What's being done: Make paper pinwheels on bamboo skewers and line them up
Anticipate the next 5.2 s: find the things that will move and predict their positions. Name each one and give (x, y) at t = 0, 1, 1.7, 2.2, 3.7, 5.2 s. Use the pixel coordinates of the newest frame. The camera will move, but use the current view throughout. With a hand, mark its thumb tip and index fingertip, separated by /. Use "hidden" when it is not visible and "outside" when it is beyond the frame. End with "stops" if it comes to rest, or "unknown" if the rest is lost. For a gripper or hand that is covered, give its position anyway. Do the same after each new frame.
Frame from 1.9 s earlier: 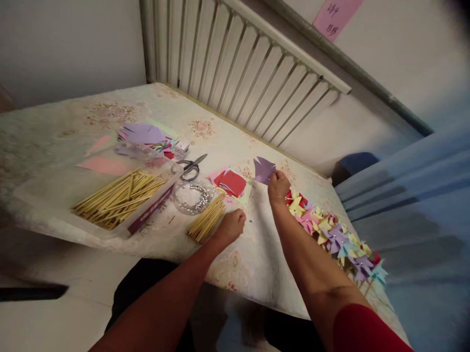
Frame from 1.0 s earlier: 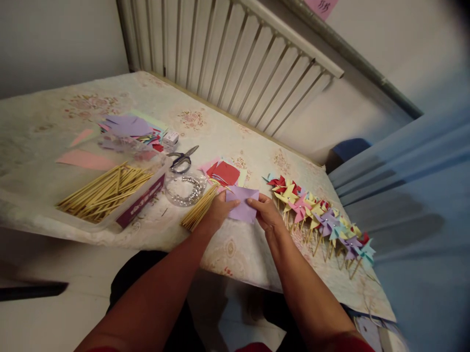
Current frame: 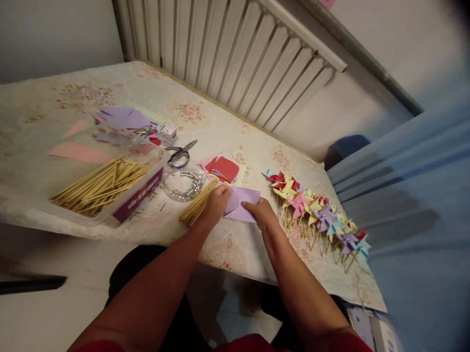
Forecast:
purple pinwheel paper: (242, 203) (247, 202) (254, 197) (256, 197) (256, 193) (249, 199)
left hand: (232, 190)/(227, 198) (232, 184)/(236, 197) (244, 206)/(239, 210) (243, 196)/(241, 209) (240, 201)/(239, 207) (245, 199)/(240, 201)
right hand: (241, 203)/(242, 198) (246, 200)/(246, 196) (254, 194)/(257, 192) (254, 196)/(258, 193) (254, 195)/(257, 193) (247, 203)/(247, 199)

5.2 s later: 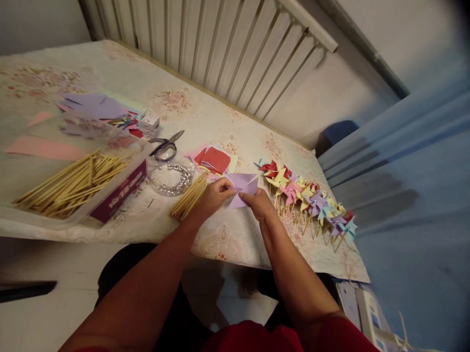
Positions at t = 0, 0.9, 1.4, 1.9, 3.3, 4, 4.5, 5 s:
right hand: (239, 193)/(239, 190) (236, 196)/(236, 193) (236, 195)/(235, 192) (239, 191)/(239, 191) (236, 190)/(235, 189) (252, 200)/(248, 199) (243, 205)/(240, 200) (238, 200)/(238, 203)

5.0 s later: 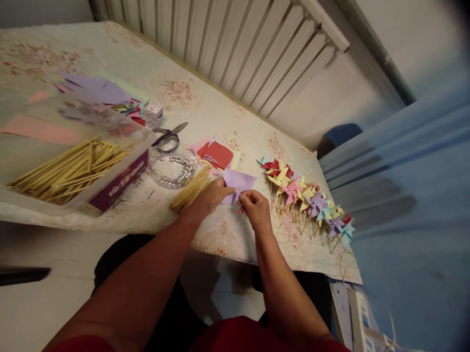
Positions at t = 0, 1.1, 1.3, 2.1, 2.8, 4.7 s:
purple pinwheel paper: (238, 186) (238, 185) (238, 184) (242, 199) (241, 201) (234, 187)
left hand: (237, 191)/(240, 186) (237, 192)/(240, 187) (237, 191)/(240, 187) (239, 204)/(241, 200) (241, 203)/(241, 200) (234, 187)/(235, 185)
right hand: (240, 196)/(240, 199) (239, 193)/(240, 198) (240, 192)/(240, 197) (247, 193)/(249, 193) (243, 202)/(244, 203) (247, 197)/(243, 193)

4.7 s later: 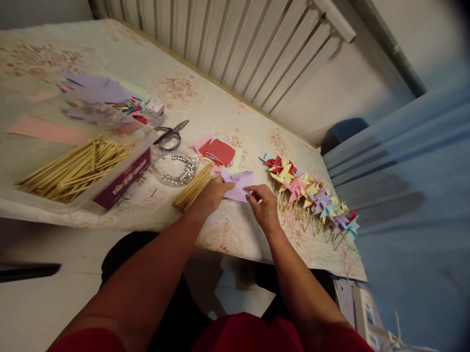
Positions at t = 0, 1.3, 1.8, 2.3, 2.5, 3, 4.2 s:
purple pinwheel paper: (236, 185) (237, 186) (237, 185) (237, 185) (237, 185) (239, 186) (240, 198)
left hand: (236, 185)/(237, 182) (238, 190)/(239, 187) (238, 188)/(239, 183) (238, 188)/(239, 185) (238, 188)/(239, 184) (241, 187)/(241, 184) (239, 200)/(242, 197)
right hand: (249, 195)/(245, 190) (241, 191)/(242, 196) (241, 192)/(241, 195) (239, 189)/(240, 194) (238, 189)/(240, 195) (256, 184)/(254, 190) (244, 197)/(246, 199)

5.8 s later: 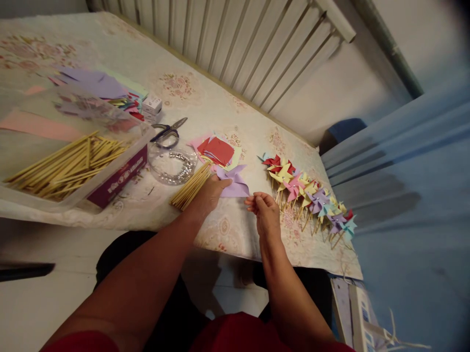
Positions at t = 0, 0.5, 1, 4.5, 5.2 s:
purple pinwheel paper: hidden (233, 181) (233, 182) (227, 216) (222, 234)
right hand: (257, 195)/(255, 195) (255, 197)/(250, 192) (252, 196)/(247, 193) (267, 227)/(261, 225) (270, 233)/(264, 233)

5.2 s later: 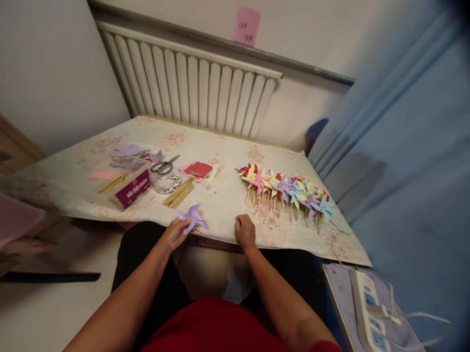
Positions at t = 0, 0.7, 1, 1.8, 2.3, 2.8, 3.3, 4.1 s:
right hand: (240, 221)/(235, 222) (243, 237)/(236, 230) (243, 242)/(236, 231) (243, 245)/(236, 234) (231, 218)/(226, 219) (212, 202)/(212, 193) (217, 204)/(213, 198) (231, 216)/(227, 219)

